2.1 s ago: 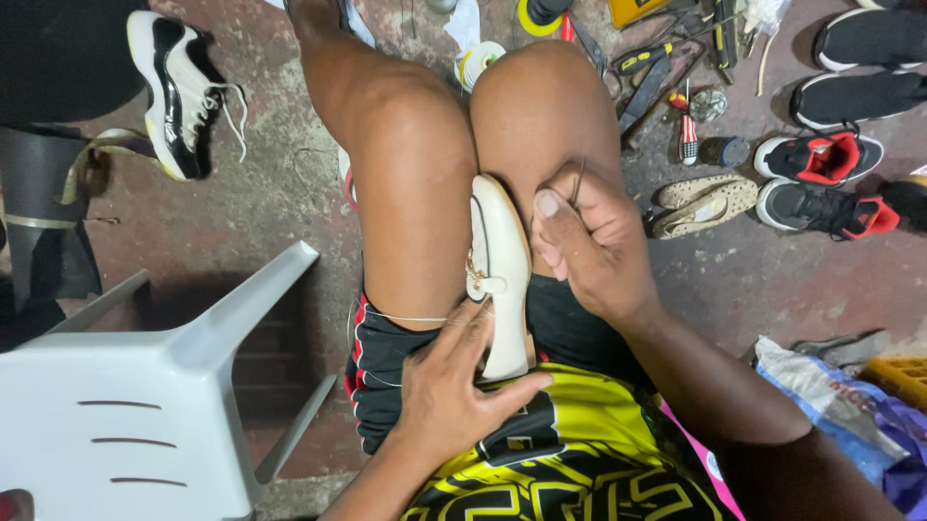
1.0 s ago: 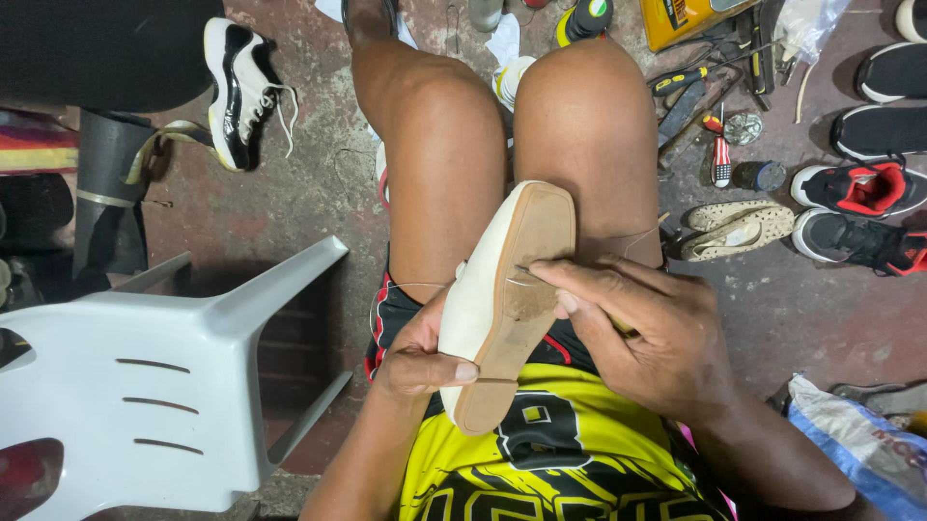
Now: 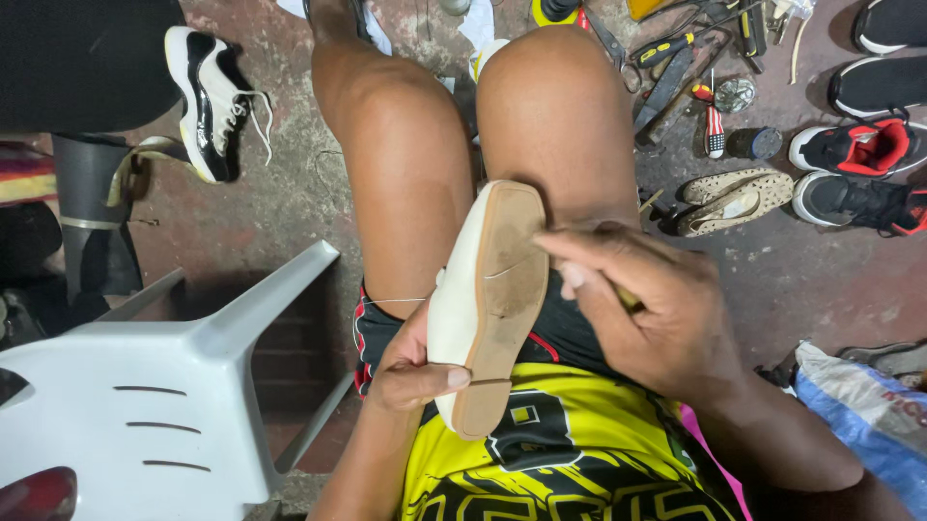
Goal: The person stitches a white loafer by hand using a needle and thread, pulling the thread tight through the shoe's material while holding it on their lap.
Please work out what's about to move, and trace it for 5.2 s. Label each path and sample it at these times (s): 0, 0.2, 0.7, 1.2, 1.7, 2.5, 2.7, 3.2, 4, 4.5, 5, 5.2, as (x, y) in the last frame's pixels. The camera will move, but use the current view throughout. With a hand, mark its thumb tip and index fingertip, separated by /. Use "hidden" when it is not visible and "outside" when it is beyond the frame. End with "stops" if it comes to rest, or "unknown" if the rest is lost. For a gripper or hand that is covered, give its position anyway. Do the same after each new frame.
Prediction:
white loafer with gold buckle: (488, 304) (485, 298) (489, 297) (497, 271) (511, 276) (538, 296) (542, 290) (547, 290) (548, 293) (547, 294) (537, 293) (537, 292)
stitching awl needle: (616, 287) (551, 269) (566, 285) (541, 254) (546, 253) (589, 273) (599, 278) (623, 290) (675, 310) (671, 314) (605, 285) (604, 283)
white thread: (403, 300) (403, 300) (403, 300) (403, 300) (403, 300) (375, 303) (443, 295) (385, 302) (384, 313) (394, 300) (409, 304) (409, 304)
left hand: (458, 376)/(484, 278) (458, 372)/(482, 277) (468, 374)/(487, 285) (496, 345)/(505, 308) (498, 354)/(505, 316) (282, 317)/(279, 318) (427, 328)/(403, 275) (451, 314)/(466, 329) (489, 346)/(495, 339) (498, 322)/(513, 332) (524, 304)/(526, 314) (526, 308)/(527, 317)
right hand: (579, 264)/(551, 227) (552, 284)/(524, 254) (553, 285)/(522, 250) (581, 267)/(544, 242) (582, 260)/(555, 242) (620, 282)/(617, 278) (629, 287)/(624, 285) (629, 296)/(606, 283) (630, 302)/(611, 285) (628, 309)/(605, 292) (635, 319)/(601, 294) (632, 324)/(597, 290)

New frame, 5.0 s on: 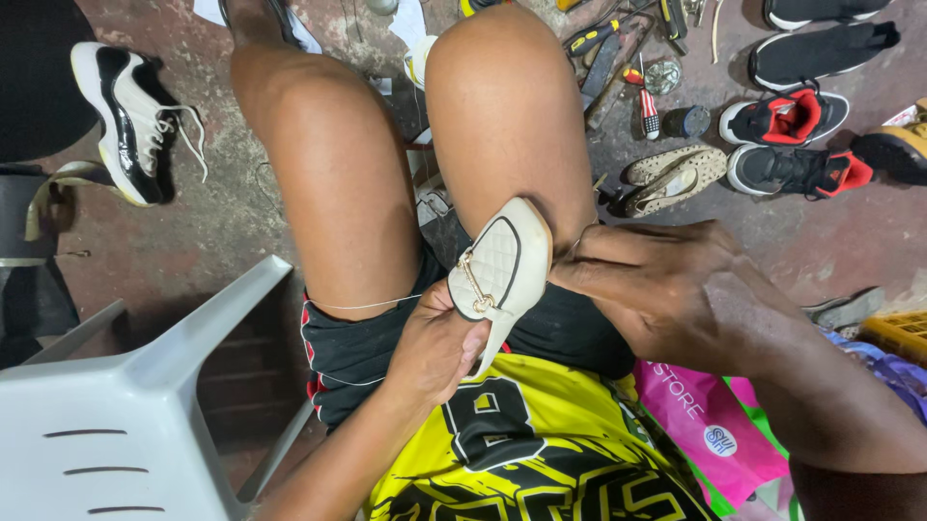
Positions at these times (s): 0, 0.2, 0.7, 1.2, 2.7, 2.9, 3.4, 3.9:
white loafer with gold buckle: (501, 278) (501, 277) (493, 271) (482, 274) (470, 229) (482, 240) (474, 237) (482, 225)
stitching awl needle: (559, 260) (557, 258) (545, 254) (531, 259) (590, 270) (646, 276) (660, 196) hidden
white thread: (369, 304) (369, 304) (365, 302) (361, 304) (542, 268) (568, 298) (546, 260) (545, 297)
left hand: (490, 290)/(492, 301) (492, 294)/(493, 303) (491, 292)/(486, 299) (476, 301)/(478, 293) (515, 306)/(523, 249) (539, 309)/(560, 229) (551, 337)/(535, 232) (561, 335)/(519, 225)
right hand: (593, 292)/(555, 270) (590, 297)/(550, 266) (576, 296)/(545, 265) (526, 280)/(563, 253) (548, 291)/(548, 280) (595, 304)/(596, 294) (628, 188)/(627, 188) (635, 268)/(610, 232)

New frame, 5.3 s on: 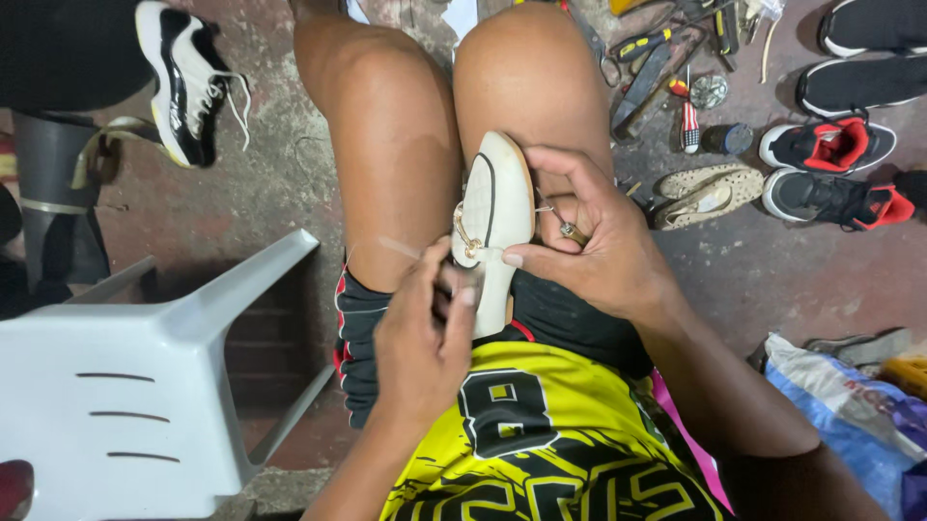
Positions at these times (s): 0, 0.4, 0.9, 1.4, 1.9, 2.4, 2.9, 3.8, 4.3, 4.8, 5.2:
white loafer with gold buckle: (492, 232) (525, 226) (481, 236) (495, 237) (508, 255) (524, 225) (509, 275) (515, 275) (520, 263) (530, 254) (531, 256)
stitching awl needle: (568, 229) (612, 244) hidden hidden hidden (599, 203) (586, 215) (564, 235) (573, 242) (571, 231) (572, 231)
white thread: (545, 210) (412, 245) (384, 254) (564, 222) (404, 247) (413, 265) (548, 222) (416, 246) stops
left hand: (460, 291)/(435, 250) (492, 272)/(485, 300) (470, 248)/(485, 240) (496, 278)/(493, 246) (515, 283)/(518, 262) (546, 285)/(541, 251) (478, 314)/(511, 248) (510, 315)/(519, 290) (537, 321)/(522, 308) (536, 315)/(524, 307) (539, 323)/(517, 303)
right hand: (509, 259)/(519, 157) (546, 267)/(573, 159) (539, 272)/(556, 159) (641, 188)/(621, 207) (604, 153)/(613, 197) (608, 139)/(577, 155) (676, 175)/(660, 140) (600, 265)/(574, 231) (616, 260)/(585, 229) (617, 242)/(589, 227) (594, 237)/(586, 228)

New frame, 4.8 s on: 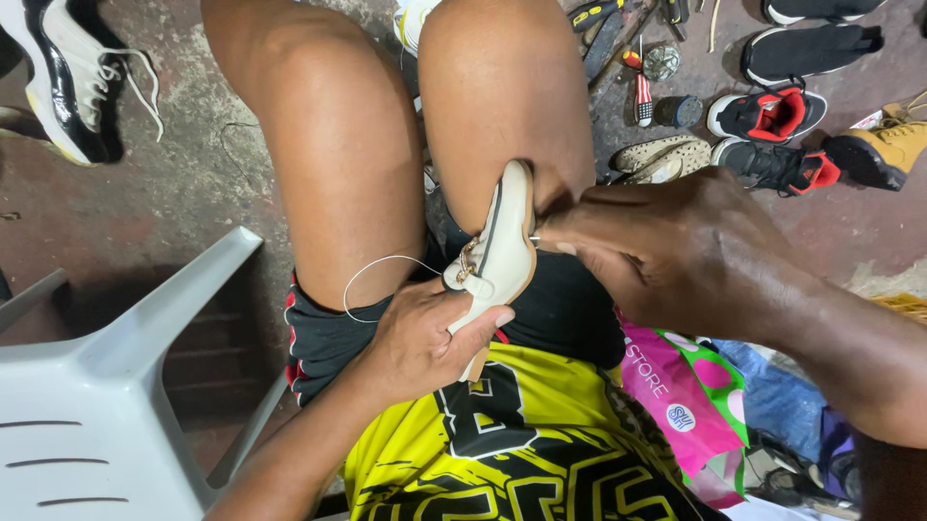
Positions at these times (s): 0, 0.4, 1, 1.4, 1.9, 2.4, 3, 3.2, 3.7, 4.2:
white loafer with gold buckle: (495, 260) (497, 263) (525, 281) (538, 277) (527, 279) (513, 287) (501, 273) (498, 276) (490, 282) (460, 271)
stitching awl needle: (537, 239) (539, 238) (588, 261) (618, 274) (653, 290) (618, 273) (573, 251) (583, 251) (605, 252) (631, 268)
white thread: (380, 260) (380, 260) (420, 274) (400, 240) (332, 313) (344, 306) (343, 297) (345, 302) (572, 261) (554, 256)
left hand: (507, 323)/(493, 315) (510, 331)/(486, 311) (380, 316)/(350, 253) (437, 317)/(434, 312) (485, 314)/(509, 308) (502, 300)/(496, 318) (494, 297)/(493, 299) (487, 300)/(489, 288) (481, 294)/(489, 284) (398, 307)/(396, 285)
right hand: (584, 248)/(556, 234) (560, 244)/(553, 235) (624, 275)/(613, 270) (646, 280)/(632, 273) (618, 289)/(592, 275) (642, 310)/(583, 283) (605, 297)/(575, 268) (583, 304)/(579, 276) (560, 278)/(632, 250) (619, 273)/(663, 265)

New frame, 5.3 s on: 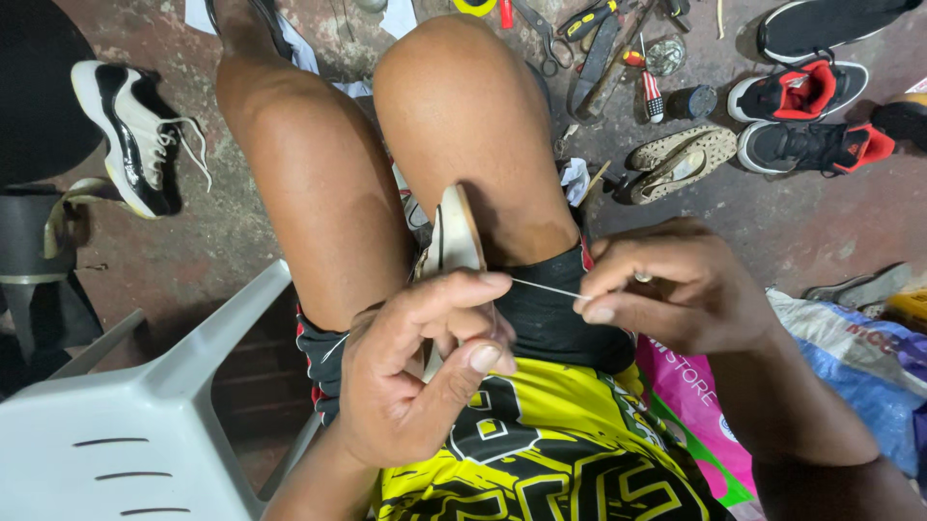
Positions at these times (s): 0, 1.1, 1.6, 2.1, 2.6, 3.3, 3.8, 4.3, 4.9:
white loafer with gold buckle: (452, 253) (474, 227) (461, 284) (453, 297) (473, 276) (458, 291) (456, 299) (464, 289) (440, 301)
stitching awl needle: (640, 275) (637, 248) (565, 272) (523, 252) (554, 259) (584, 249) (555, 243) (522, 236) (582, 223)
white thread: (545, 287) (525, 308) (525, 287) (372, 335) (521, 254) (513, 267) (369, 334) (495, 243) (463, 254)
left hand: (490, 336)/(498, 271) (559, 332)/(496, 212) (416, 312)/(411, 286) (303, 361)/(301, 403) (443, 301)/(435, 318) (440, 322)/(416, 321) (463, 329)/(483, 336) (476, 367)/(469, 348) (435, 363)/(446, 291)
right hand: (592, 311)/(594, 302) (654, 248)/(628, 214) (529, 327)/(517, 207) (470, 299)/(456, 203) (506, 317)/(513, 181) (544, 268)/(554, 273) (557, 218)/(545, 245) (523, 197)/(526, 225) (624, 161)/(575, 165)

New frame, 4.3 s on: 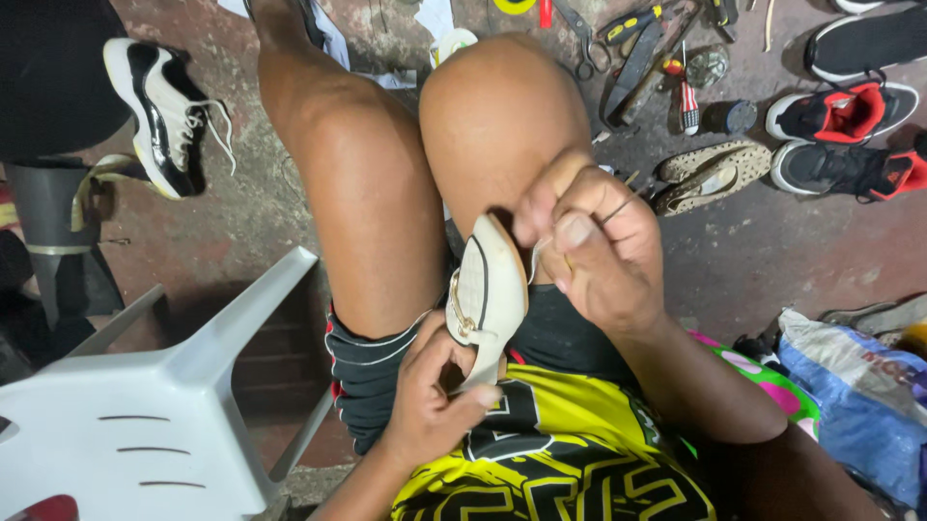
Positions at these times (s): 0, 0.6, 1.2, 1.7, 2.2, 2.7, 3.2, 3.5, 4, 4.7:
white loafer with gold buckle: (487, 297) (462, 309) (484, 320) (491, 318) (491, 296) (505, 288) (506, 287) (518, 283) (524, 278) (523, 305)
stitching awl needle: (562, 258) (622, 245) (559, 279) (484, 294) (529, 274) (550, 283) (552, 274) (568, 277) (571, 272) (607, 297)
white thread: (535, 263) (501, 272) (367, 342) (367, 342) (367, 342) (367, 342) (367, 342) (367, 342) (367, 342) (397, 324)
left hand: (495, 379)/(487, 357) (454, 372)/(469, 297) (441, 334)/(485, 302) (458, 333)/(495, 315) (498, 329)/(491, 328) (519, 347)/(513, 331) (527, 340)/(512, 328) (533, 345)/(529, 327) (538, 344)/(533, 334) (342, 329)/(306, 287)
right hand: (569, 219)/(566, 245) (676, 187)/(621, 185) (602, 279)/(575, 252) (535, 310)/(501, 284) (584, 306)/(546, 268) (598, 303)/(560, 279) (623, 316)/(568, 274) (629, 306)/(580, 270) (587, 284)/(582, 272) (630, 293)/(618, 282)

